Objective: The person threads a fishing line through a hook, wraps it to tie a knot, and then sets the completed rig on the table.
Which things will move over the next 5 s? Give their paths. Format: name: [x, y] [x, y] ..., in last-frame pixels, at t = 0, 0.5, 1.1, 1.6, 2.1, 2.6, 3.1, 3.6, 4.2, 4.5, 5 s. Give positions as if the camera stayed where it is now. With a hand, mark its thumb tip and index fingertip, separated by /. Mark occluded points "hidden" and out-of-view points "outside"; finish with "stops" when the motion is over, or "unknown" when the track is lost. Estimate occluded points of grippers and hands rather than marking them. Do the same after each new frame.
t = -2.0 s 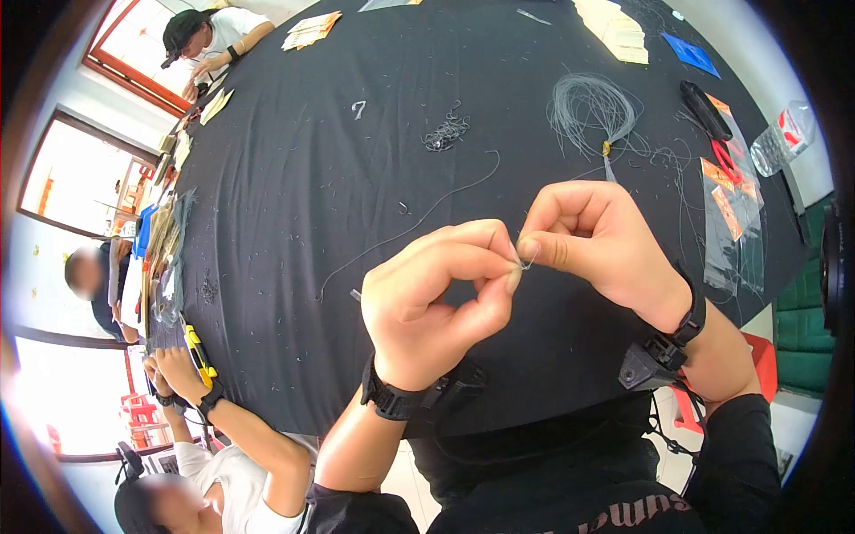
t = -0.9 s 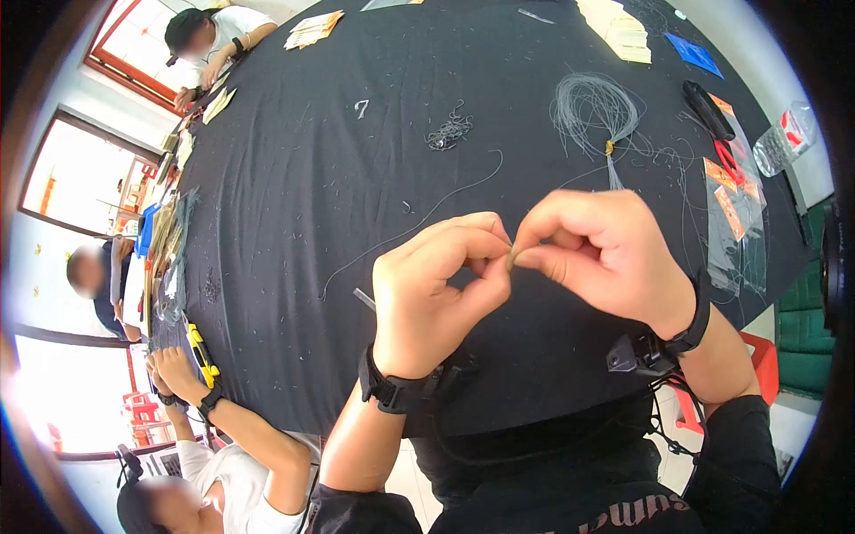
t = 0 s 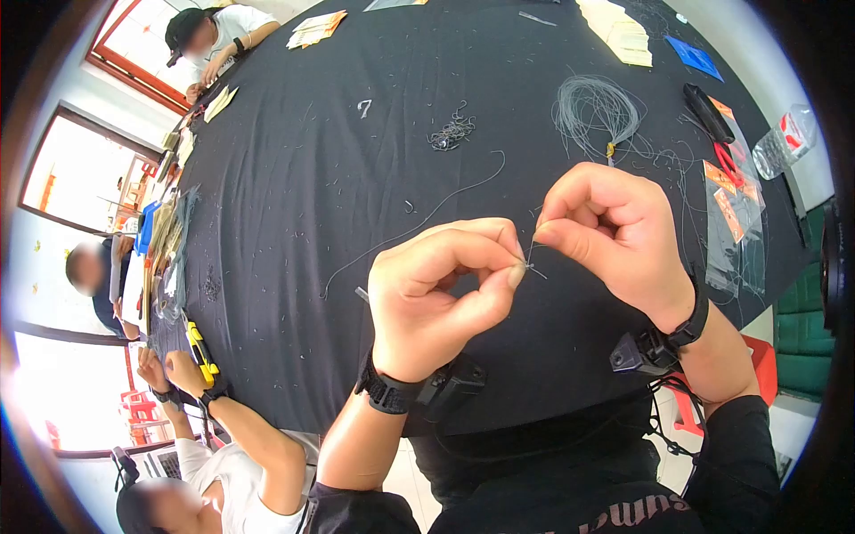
small metal fishing hook: [526, 267] [528, 270] [510, 250] [538, 270] [522, 253] [514, 238] [518, 250] [515, 246] [526, 244] [532, 240] [521, 231]
thin gray fishing line strand: [530, 252] [529, 264] [511, 254] [542, 267] [530, 247] [518, 250] [519, 265] [523, 267] [531, 255] [532, 252] [521, 237]
left hand: [510, 273]/[507, 265] [513, 277]/[507, 268] [495, 252]/[491, 245] [524, 277]/[522, 269] [510, 260]/[506, 253] [500, 248]/[496, 239] [504, 259]/[500, 250] [497, 254]/[491, 248] [515, 256]/[516, 247] [520, 253]/[519, 243] [510, 242]/[511, 236]
right hand: [540, 235]/[552, 227] [533, 245]/[544, 238] [529, 273]/[535, 262] [537, 238]/[553, 228] [526, 232]/[551, 232] [523, 250]/[542, 248] [513, 251]/[521, 268] [526, 236]/[534, 217] [551, 252]/[552, 237] [553, 249]/[554, 234] [514, 259]/[502, 220]

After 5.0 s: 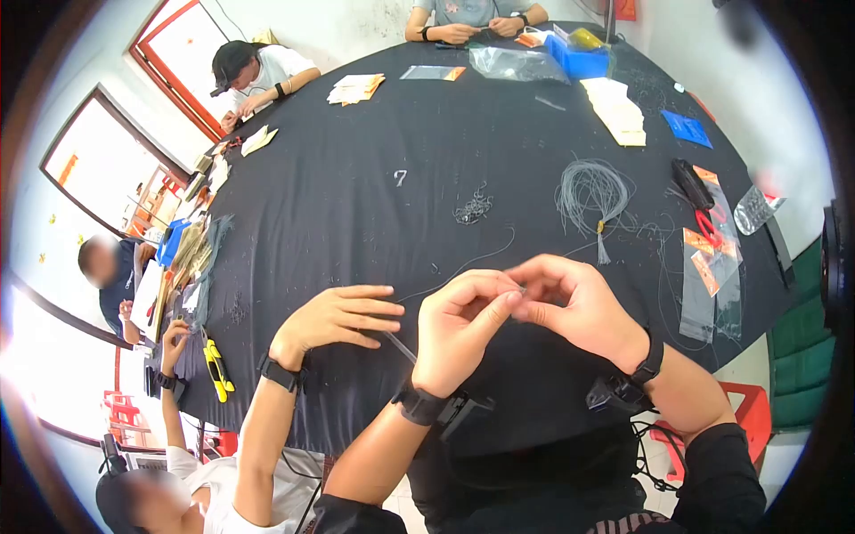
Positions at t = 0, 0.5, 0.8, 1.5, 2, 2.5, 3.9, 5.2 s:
small metal fishing hook: [522, 291] [514, 287] [493, 285] [530, 295] hidden hidden hidden hidden
thin gray fishing line strand: [522, 295] [512, 305] [513, 296] [547, 313] [546, 275] [527, 299] [620, 219] hidden
left hand: [515, 298]/[515, 294] [504, 292]/[507, 292] [475, 272]/[480, 282] [519, 305]/[521, 298] [513, 295]/[519, 297] [508, 292]/[517, 297] [507, 305]/[506, 295] [448, 209]/[446, 205]
right hand: [517, 311]/[509, 283] [513, 331]/[518, 320] [528, 320]/[532, 318] [545, 303]/[540, 306] [590, 230]/[578, 238] [525, 302]/[522, 303] [625, 197]/[631, 196] [627, 189]/[626, 186]

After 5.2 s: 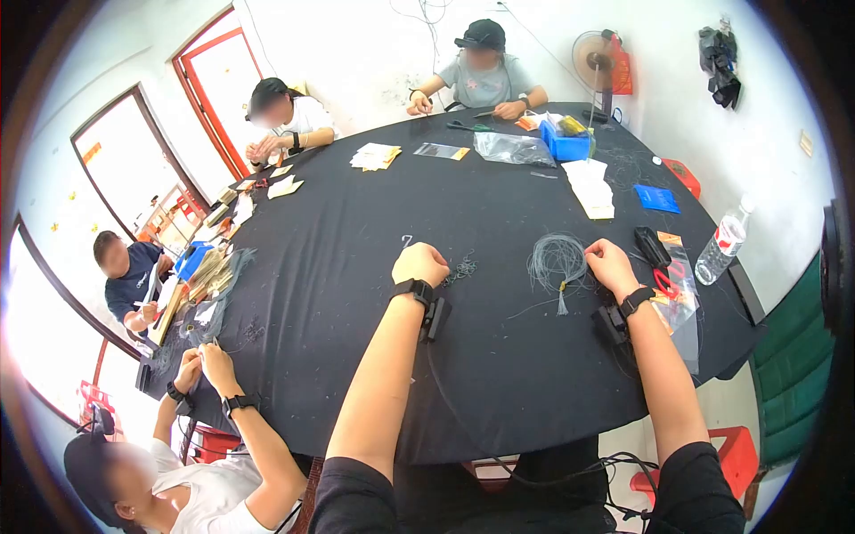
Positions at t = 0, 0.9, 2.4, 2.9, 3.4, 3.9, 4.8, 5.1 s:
small dark fishing hook: hidden hidden hidden [475, 261] [468, 256] [476, 255] [487, 295] [484, 305]
left hand: [442, 268]/[441, 265] [458, 269]/[452, 267] [449, 254]/[447, 258] [472, 254]/[474, 259] [461, 254]/[465, 258] [454, 263]/[451, 262] [484, 294]/[493, 302] [483, 305]/[494, 309]
right hand: [589, 255]/[590, 253] [605, 257]/[598, 239] [596, 254]/[587, 242] [505, 267]/[502, 259] [473, 257]/[475, 256] [481, 257]/[479, 257] [497, 303]/[502, 300] [498, 318]/[491, 308]

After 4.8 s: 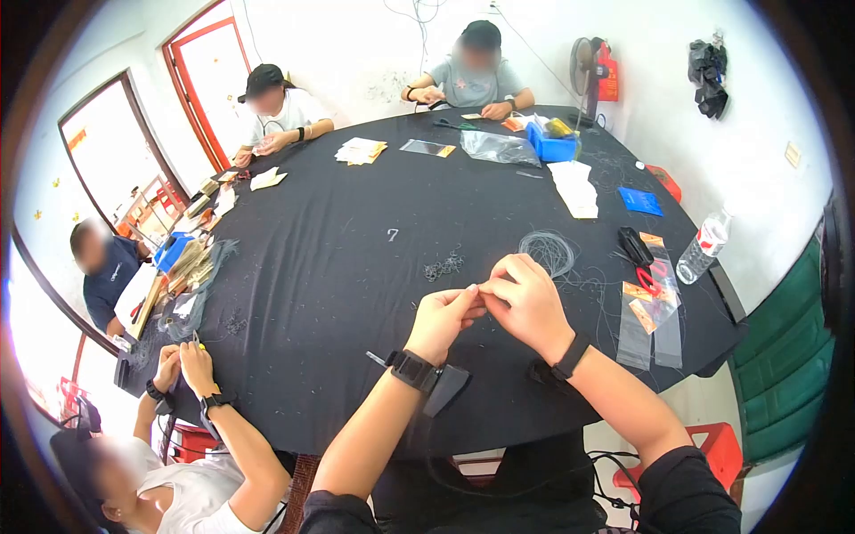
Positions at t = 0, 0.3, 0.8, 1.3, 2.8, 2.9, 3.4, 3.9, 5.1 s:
thin gray fishing line strand: hidden hidden [542, 256] [551, 251] [578, 237] [572, 253] [492, 339] [490, 313] [481, 338]
left hand: [474, 286]/[482, 294] [473, 296]/[484, 301] [550, 309]/[548, 318] [553, 313]/[551, 323] [542, 291]/[548, 304] [530, 276]/[545, 290] [483, 285]/[497, 297] [490, 322]/[494, 345] [449, 290]/[473, 301]
right hand: [489, 294]/[494, 291] [490, 309]/[483, 299] [548, 254]/[558, 249] [554, 248]/[559, 249] [593, 169]/[585, 174] [578, 198]/[572, 203] [500, 362]/[503, 359] [513, 314]/[515, 309] [500, 285]/[495, 288]

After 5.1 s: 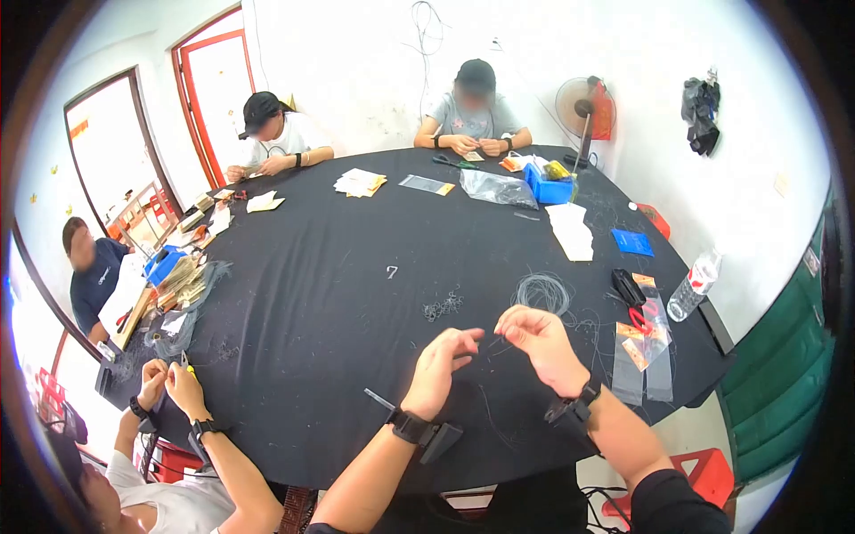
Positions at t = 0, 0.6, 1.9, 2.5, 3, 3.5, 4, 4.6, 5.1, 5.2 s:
small dark fishing hook: hidden [496, 337] [497, 343] [495, 348] stops
thin gray fishing line strand: [486, 380] [486, 392] [473, 398] [492, 409] [494, 408] [492, 410] stops
left hand: [454, 333]/[476, 343] [477, 346]/[489, 337] [475, 351]/[485, 343] [485, 352]/[500, 360] [490, 352]/[493, 370] [486, 357]/[493, 364] [486, 358]/[492, 364] [483, 351]/[489, 345] [487, 355]/[491, 354] [488, 356]/[491, 355]
right hand: [506, 330]/[500, 332] [508, 339]/[506, 342] [508, 343]/[506, 345] [492, 359]/[494, 358] [495, 350]/[495, 351] [500, 346]/[497, 340] [495, 354]/[495, 352] stops

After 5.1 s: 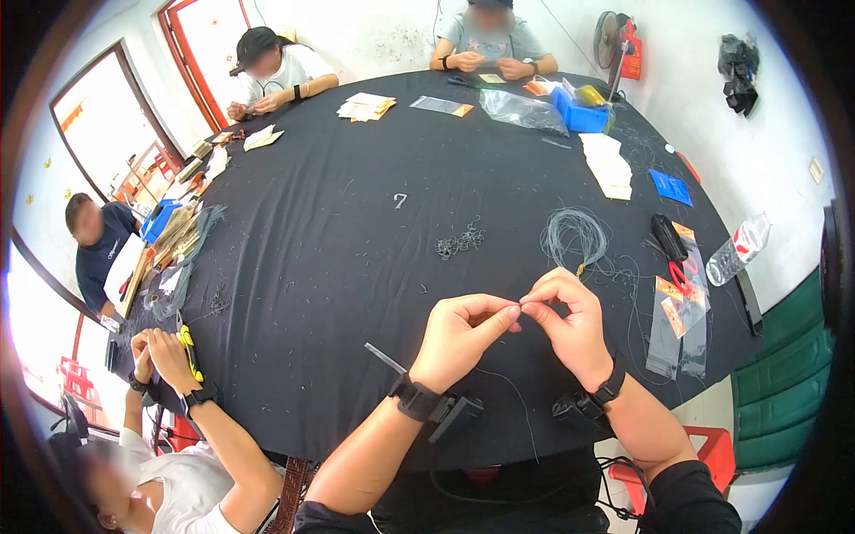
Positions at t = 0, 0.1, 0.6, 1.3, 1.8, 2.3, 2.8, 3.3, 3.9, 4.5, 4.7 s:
small dark fishing hook: [520, 306] [520, 306] [521, 309] [518, 308] [521, 310] [519, 308] [505, 299] [493, 284] [485, 278] [527, 340] [532, 349]
thin gray fishing line strand: [510, 382] [510, 382] [515, 383] [515, 382] [515, 383] [515, 383] [508, 382] [512, 382] [532, 315] [537, 342] [537, 348]
left hand: [515, 311]/[518, 308] [515, 312]/[519, 310] [513, 313]/[516, 309] [509, 311]/[513, 310] [513, 311]/[519, 311] [512, 312]/[514, 310] [498, 296]/[502, 297] [479, 287]/[485, 289] [476, 281]/[479, 283] [519, 342]/[518, 339] [521, 352]/[522, 348]
right hand: [523, 307]/[527, 302] [523, 307]/[527, 302] [525, 305]/[530, 301] [524, 311]/[530, 297] [525, 308]/[534, 305] [524, 309]/[530, 303] [514, 333]/[510, 326] [505, 380]/[490, 377] [646, 266]/[628, 296] [548, 326]/[548, 346] [544, 346]/[542, 361]

